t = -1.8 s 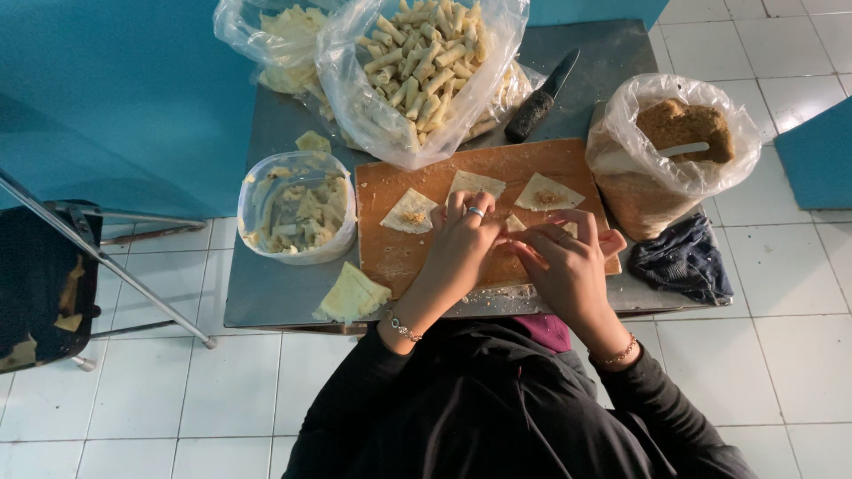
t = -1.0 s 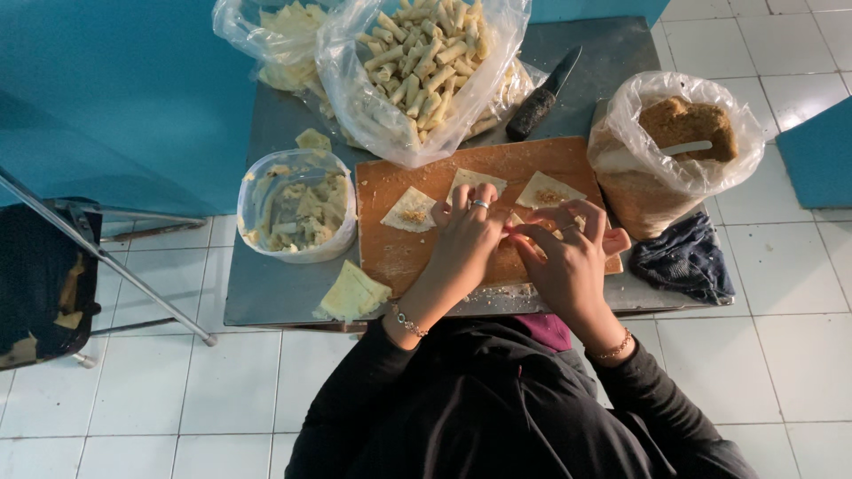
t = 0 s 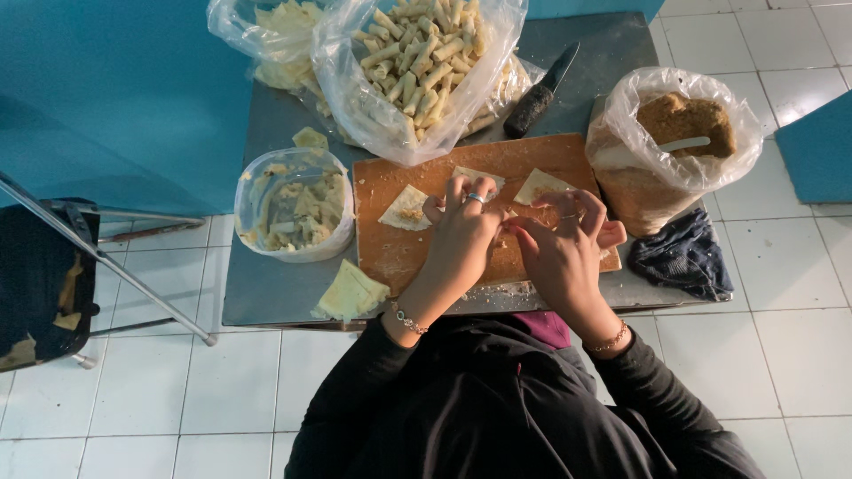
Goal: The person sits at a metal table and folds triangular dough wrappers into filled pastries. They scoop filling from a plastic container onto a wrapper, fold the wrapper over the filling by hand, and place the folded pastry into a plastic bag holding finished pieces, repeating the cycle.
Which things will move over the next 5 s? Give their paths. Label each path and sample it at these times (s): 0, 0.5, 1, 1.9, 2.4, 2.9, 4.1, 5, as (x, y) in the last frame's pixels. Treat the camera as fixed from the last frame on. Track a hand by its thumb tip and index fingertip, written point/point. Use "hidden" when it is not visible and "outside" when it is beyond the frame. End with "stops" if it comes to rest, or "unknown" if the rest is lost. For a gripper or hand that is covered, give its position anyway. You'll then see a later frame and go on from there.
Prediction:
filled dough wrapper: (507, 221) (509, 217) (515, 218) (516, 210) (505, 207) (487, 238) hidden hidden
filled dough wrapper: (565, 236) (565, 236) (565, 236) (565, 236) (565, 236) (565, 236) (565, 236) (597, 242)
left hand: (500, 230)/(502, 225) (504, 225)/(504, 217) (504, 216)/(506, 206) (502, 220)/(509, 200) (474, 217)/(484, 189) (491, 249)/(485, 230) (552, 248)/(535, 236) (570, 263)/(590, 232)
right hand: (519, 237)/(509, 228) (519, 233)/(515, 222) (519, 229)/(522, 207) (529, 227)/(519, 211) (520, 217)/(521, 201) (525, 235)/(505, 220) (600, 263)/(618, 247) (597, 254)/(627, 226)

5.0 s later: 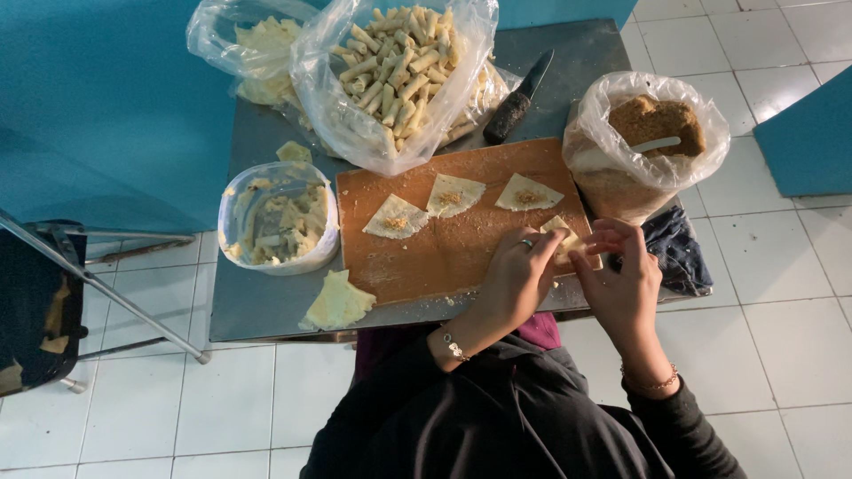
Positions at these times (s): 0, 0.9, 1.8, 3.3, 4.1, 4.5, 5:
filled dough wrapper: (563, 239) (554, 235) (548, 231) (547, 230) (552, 228) stops
left hand: (548, 262)/(564, 231) (534, 255)/(562, 236) (536, 251)/(537, 242) (538, 242)/(535, 237) (532, 235)/(534, 233) stops
right hand: (573, 252)/(601, 224) (558, 273)/(576, 222) (557, 247)/(558, 239) (554, 245)/(554, 231) (556, 242)/(555, 231) (561, 245)/(562, 224) (563, 242)/(557, 223)

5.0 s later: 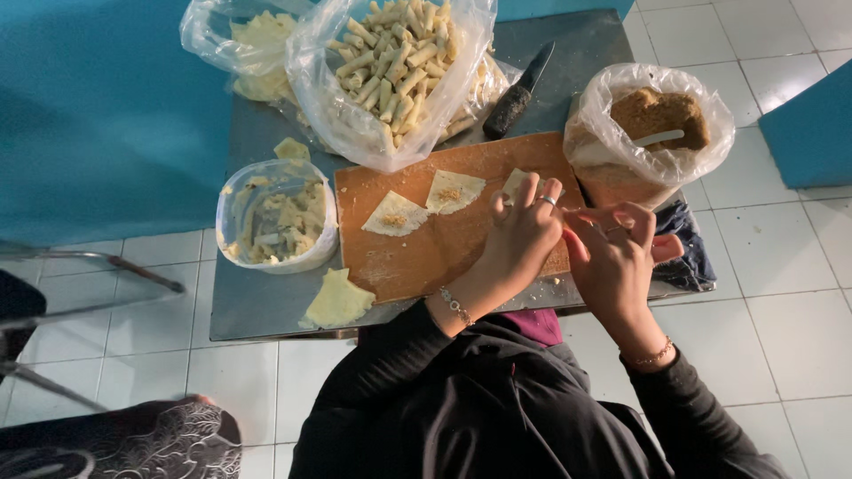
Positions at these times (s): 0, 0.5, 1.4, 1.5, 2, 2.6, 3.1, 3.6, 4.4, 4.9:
filled dough wrapper: (562, 217) (560, 212) (504, 109) (439, 5) hidden hidden hidden hidden hidden hidden
filled dough wrapper: (395, 217) (395, 217) (395, 217) (395, 217) (395, 217) (391, 217) (395, 217) (398, 219) (455, 261) (450, 260)
left hand: (547, 228)/(546, 226) (540, 228)/(538, 229) (387, 228)/(387, 210) (379, 231)/(372, 214) (373, 232)/(361, 229) (366, 238)/(368, 219) (379, 226)/(379, 216) (375, 225)/(373, 200) (449, 274)/(447, 250) (456, 277)/(453, 253)
right hand: (573, 236)/(566, 217) (576, 232)/(561, 209) (504, 105)/(517, 94) (451, 36)/(459, 23) (423, 213)/(430, 202) (417, 212)/(418, 208) (423, 217)/(422, 207) (425, 212)/(423, 197) (471, 268)/(473, 230) (474, 268)/(467, 228)

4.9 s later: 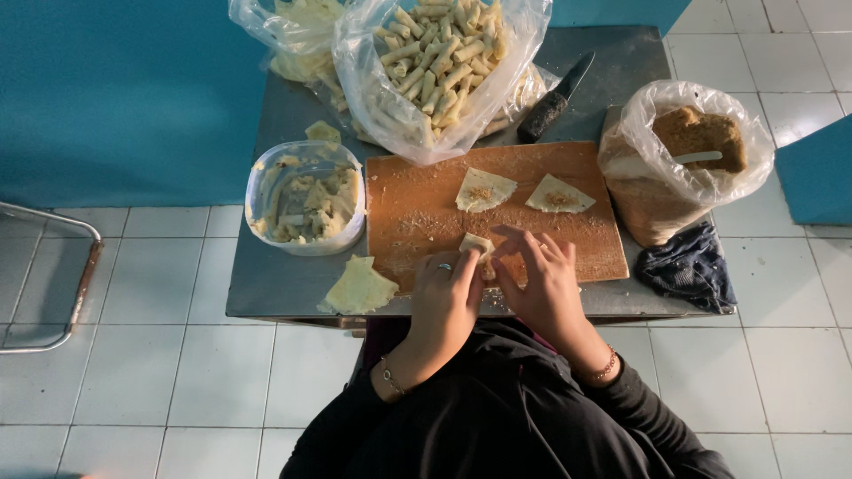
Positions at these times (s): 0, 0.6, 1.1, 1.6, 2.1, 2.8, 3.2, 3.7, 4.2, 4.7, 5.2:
filled dough wrapper: (479, 255) (482, 256) (481, 256) (478, 254) (478, 250) (474, 246) (473, 244) (472, 245) (472, 243) (471, 240) (467, 232)
left hand: (478, 274)/(478, 249) (480, 269)/(478, 250) (483, 270)/(477, 263) (486, 291)/(481, 261) (483, 269)/(476, 265) (469, 267)/(467, 255) (471, 266)/(468, 250) (475, 266)/(469, 256) (471, 262)/(465, 254) (460, 262)/(464, 242) (454, 260)/(462, 232)
right hand: (496, 267)/(495, 226) (500, 263)/(487, 227) (508, 272)/(488, 242) (499, 262)/(483, 236) (494, 269)/(487, 244) (493, 265)/(483, 258) (491, 269)/(488, 253) (491, 262)/(481, 252) (489, 257)/(482, 251) (494, 255)/(479, 243) (492, 249)/(470, 226)

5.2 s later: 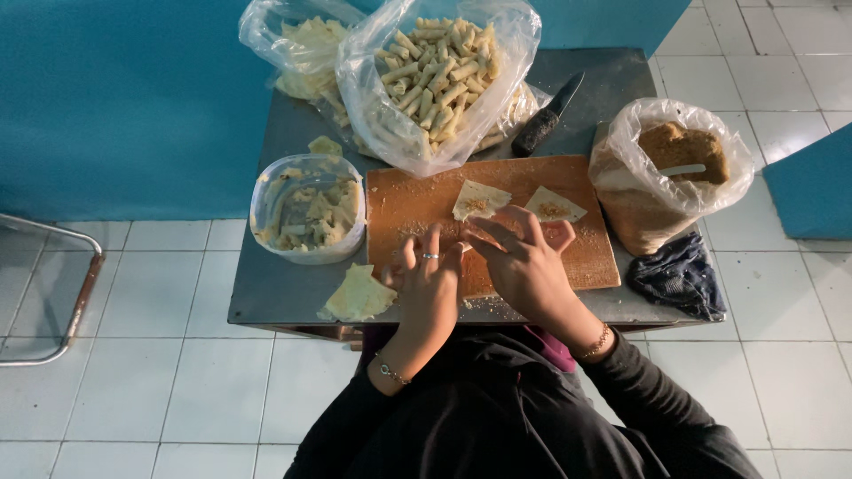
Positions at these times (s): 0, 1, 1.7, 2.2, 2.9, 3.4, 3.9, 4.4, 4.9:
filled dough wrapper: (554, 206) (554, 206) (554, 206) (554, 206) (556, 209) (554, 252) (540, 271) stops
left hand: (451, 271)/(459, 243) (451, 262)/(452, 246) (458, 244)/(454, 237) (511, 209)/(511, 210) (524, 203)/(531, 200) (527, 255)/(523, 255) (511, 277)/(505, 276) (517, 278)/(516, 262) (523, 279)/(529, 261)
right hand: (488, 260)/(466, 237) (469, 229)/(461, 216) (516, 130)/(527, 101) (589, 214)/(594, 202) (567, 210)/(577, 207) (564, 259)/(571, 254) (541, 278)/(553, 255) (538, 280)/(559, 249) (534, 282)/(550, 250)

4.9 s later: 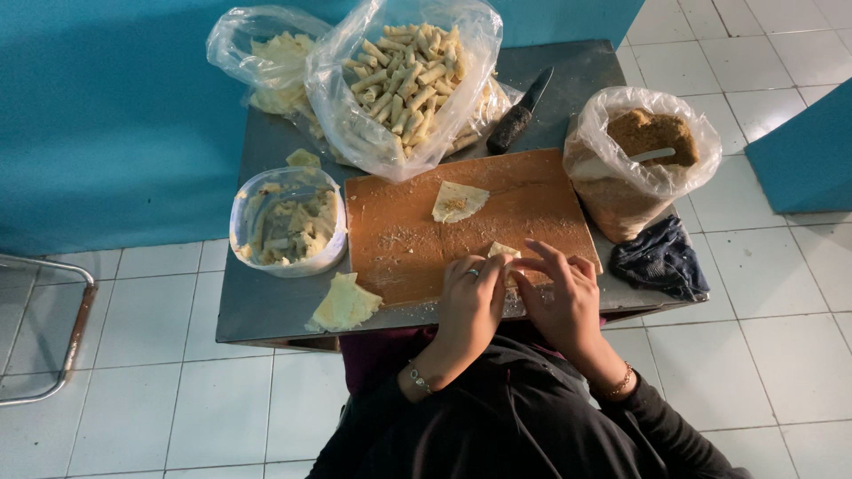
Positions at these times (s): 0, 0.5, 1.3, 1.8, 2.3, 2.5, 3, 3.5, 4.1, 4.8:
filled dough wrapper: (505, 257) (509, 258) (503, 246) (499, 245) (510, 246) (514, 247) (511, 249) (514, 243) (513, 238) (511, 236)
left hand: (505, 272)/(509, 255) (508, 283)/(513, 263) (508, 273)/(499, 268) (507, 278)/(500, 266) (503, 270)/(494, 261) (500, 268)/(494, 255) (495, 272)/(494, 257) (501, 261)/(493, 250) (497, 259)/(493, 248) (483, 270)/(487, 236)
right hand: (517, 274)/(528, 242) (528, 285)/(519, 242) (520, 268)/(517, 259) (519, 264)/(515, 256) (519, 274)/(516, 261) (515, 272)/(515, 261) (510, 267)/(509, 256) (506, 266)/(511, 253) (520, 264)/(505, 250) (523, 263)/(501, 236)

